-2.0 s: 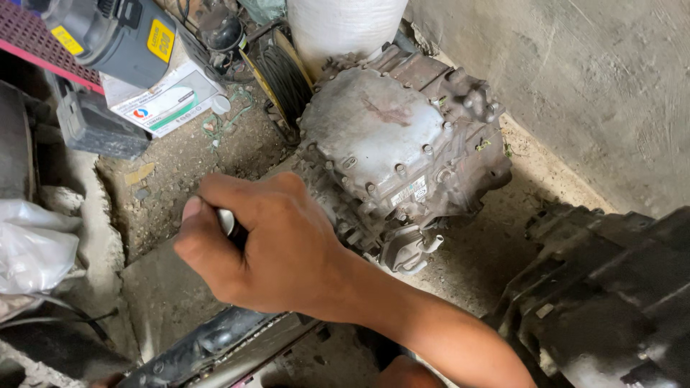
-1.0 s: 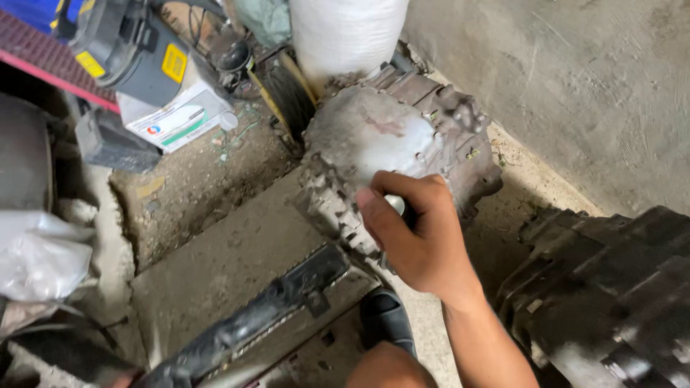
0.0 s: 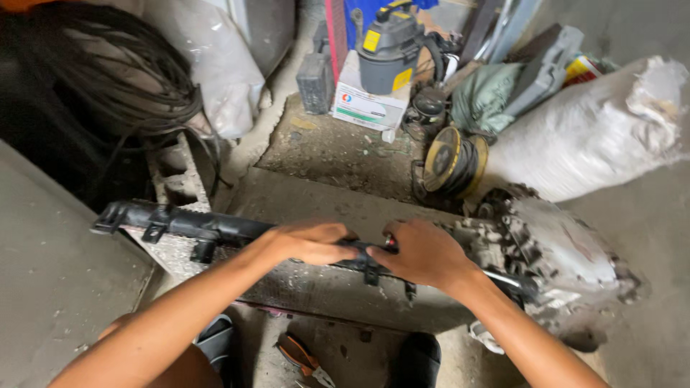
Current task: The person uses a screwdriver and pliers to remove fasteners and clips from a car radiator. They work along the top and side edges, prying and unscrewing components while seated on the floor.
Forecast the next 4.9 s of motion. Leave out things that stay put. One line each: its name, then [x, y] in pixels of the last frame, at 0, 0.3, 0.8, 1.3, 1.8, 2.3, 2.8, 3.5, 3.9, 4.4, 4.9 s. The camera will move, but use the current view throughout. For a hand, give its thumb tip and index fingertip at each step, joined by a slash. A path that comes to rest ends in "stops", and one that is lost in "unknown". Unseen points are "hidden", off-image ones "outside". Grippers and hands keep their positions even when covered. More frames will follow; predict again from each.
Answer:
car radiator with black plastic tank: [318, 269] [312, 267] [309, 271] [321, 269] [327, 269] [327, 262] [331, 253] [352, 245] [358, 247] [346, 239] [322, 241]
black and red screwdriver: [390, 244] [392, 247] [399, 243] [423, 240] [463, 250] [466, 253] [469, 232] [494, 269] [484, 287] [446, 270] [378, 264]
left hand: [360, 255]/[353, 250] [318, 207]/[296, 207] [194, 183]/[188, 177] [275, 265]/[300, 210] [277, 253]/[305, 212] [289, 263]/[305, 237] [299, 234]/[319, 222] [331, 189]/[363, 181] [337, 180]/[366, 169] [321, 142]/[348, 128] unknown
right hand: [370, 254]/[394, 248] [366, 254]/[389, 253] [374, 249]/[395, 253] [405, 256]/[425, 250] [462, 279]/[460, 241] [469, 283]/[451, 245] [479, 262]/[453, 229] [492, 312]/[480, 270] [460, 321]/[467, 270] [416, 296]/[428, 274] [345, 287]/[365, 270]

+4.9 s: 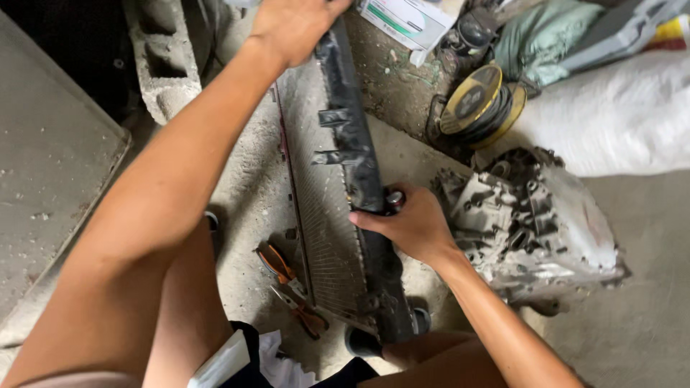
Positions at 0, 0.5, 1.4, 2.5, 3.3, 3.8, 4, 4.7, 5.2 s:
car radiator with black plastic tank: [336, 162] [317, 134] [310, 95] [323, 94] [315, 103] [318, 100] [320, 99] [324, 123] [335, 145]
black and red screwdriver: [394, 202] [383, 188] [361, 159] [378, 139] [378, 143] [375, 146] [377, 151] [386, 194] [398, 220]
right hand: [353, 218]/[376, 204] [321, 172]/[333, 163] [308, 122]/[316, 138] [361, 96]/[347, 70] [361, 98]/[345, 75] [358, 99]/[345, 76] [358, 104]/[346, 78] [353, 154]/[352, 136] [370, 185]/[367, 175]

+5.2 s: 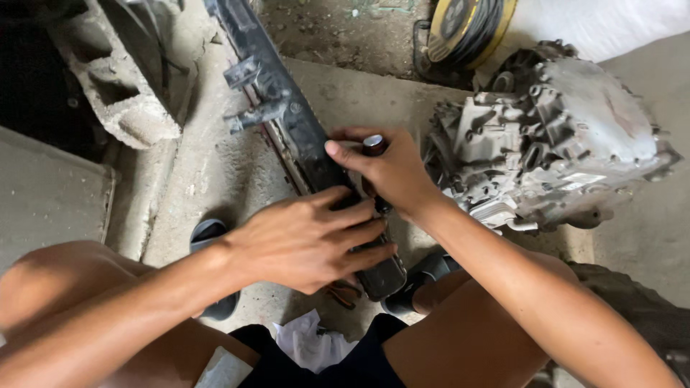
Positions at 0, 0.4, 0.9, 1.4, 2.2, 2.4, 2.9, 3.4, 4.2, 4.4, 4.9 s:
car radiator with black plastic tank: [280, 119] [289, 140] [299, 140] [287, 144] [293, 149] [290, 156] [290, 151] [290, 150] [274, 115] [292, 139] [305, 146]
black and red screwdriver: [377, 178] [386, 209] [560, 340] outside outside outside [471, 356] [473, 333] [527, 317] [523, 367] outside
left hand: [336, 273]/[386, 244] [343, 309]/[380, 285] [365, 339]/[394, 272] [392, 303]/[379, 275] [393, 305]/[382, 276] [387, 307]/[375, 279] [389, 308]/[382, 276] [389, 301]/[377, 274] [391, 304]/[387, 274] [395, 304]/[387, 273] [404, 284]/[373, 261]
right hand: [333, 150]/[332, 139] [351, 186]/[351, 182] [684, 341]/[592, 352] outside outside outside [587, 368]/[522, 374] [574, 320]/[517, 337] [572, 242]/[532, 291] outside outside

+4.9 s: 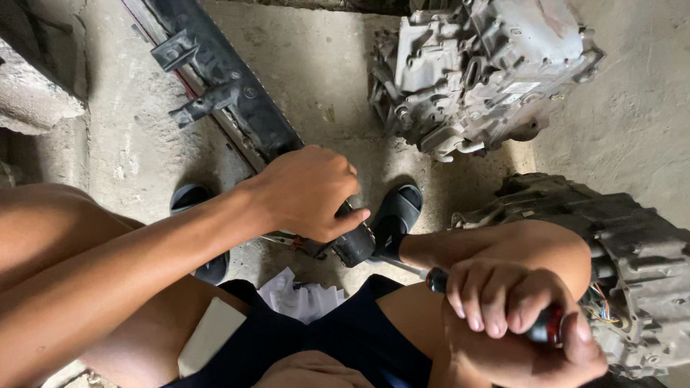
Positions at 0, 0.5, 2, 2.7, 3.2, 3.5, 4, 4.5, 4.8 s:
car radiator with black plastic tank: [226, 92] [225, 98] [236, 115] [241, 122] [240, 126] [233, 116] [236, 121] stops
black and red screwdriver: [464, 293] [443, 281] [429, 258] [431, 245] [429, 248] [428, 284] [443, 312] [439, 317] [425, 287]
left hand: [363, 222]/[330, 206] [359, 221]/[316, 208] [351, 213]/[311, 204] [355, 212]/[317, 198] [352, 210]/[312, 198] [349, 212]/[310, 202] stops
right hand: [583, 326]/[514, 329] [545, 318]/[492, 328] [545, 231]/[475, 261] [571, 217]/[484, 250] [584, 219]/[488, 254] [570, 290]/[482, 299] [574, 362]/[488, 354] [568, 362]/[491, 362] [523, 302]/[471, 325]

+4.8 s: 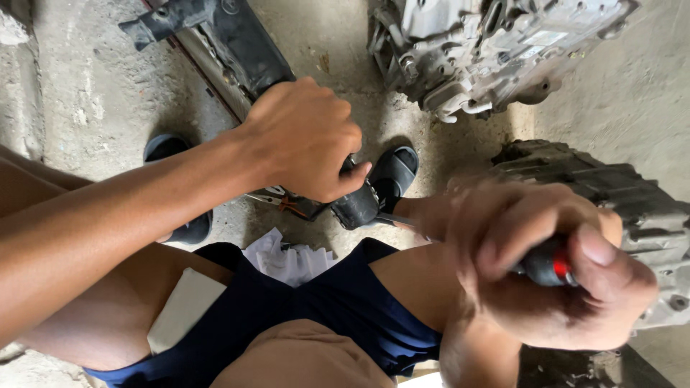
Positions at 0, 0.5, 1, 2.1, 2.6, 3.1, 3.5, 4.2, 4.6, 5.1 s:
car radiator with black plastic tank: [232, 48] [238, 56] [240, 60] [237, 47] [235, 55] [228, 52] [236, 61] [238, 63] [242, 74] [245, 73]
black and red screwdriver: [469, 239] [462, 254] [454, 220] [475, 268] [470, 268] [423, 200] [482, 262] [471, 253] [444, 230] [444, 219]
right hand: [596, 252]/[520, 279] [605, 276]/[530, 306] [563, 191]/[529, 243] [596, 288]/[556, 323] [579, 283]/[548, 312] [470, 157]/[449, 206] [624, 297]/[563, 313] [552, 296]/[538, 310] [512, 225]/[509, 259] [521, 179]/[511, 214]

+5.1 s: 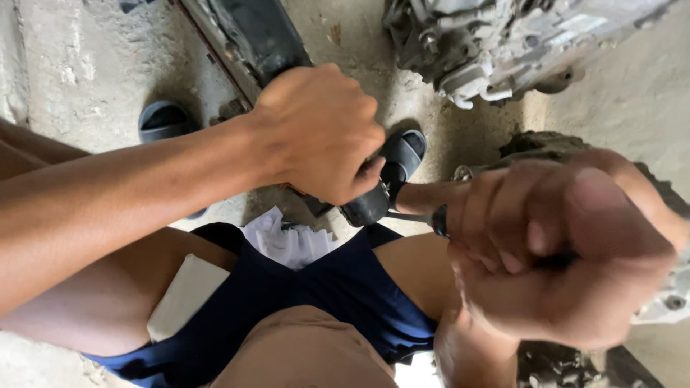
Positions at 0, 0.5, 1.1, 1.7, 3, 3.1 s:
car radiator with black plastic tank: [250, 41] [239, 23] [237, 28] [236, 21] [243, 32] [245, 33]
black and red screwdriver: [469, 228] [481, 249] [463, 223] [471, 221] [473, 238] [474, 234]
left hand: [369, 162]/[328, 151] [365, 162]/[313, 149] [366, 161]/[320, 147] [366, 159]/[313, 147] [370, 165]/[325, 152] [371, 164]/[329, 153]
right hand: [568, 193]/[550, 231] [618, 247]/[549, 285] [605, 188]/[544, 237] [579, 203]/[543, 234] [472, 259]/[538, 254] [474, 243]/[522, 234]

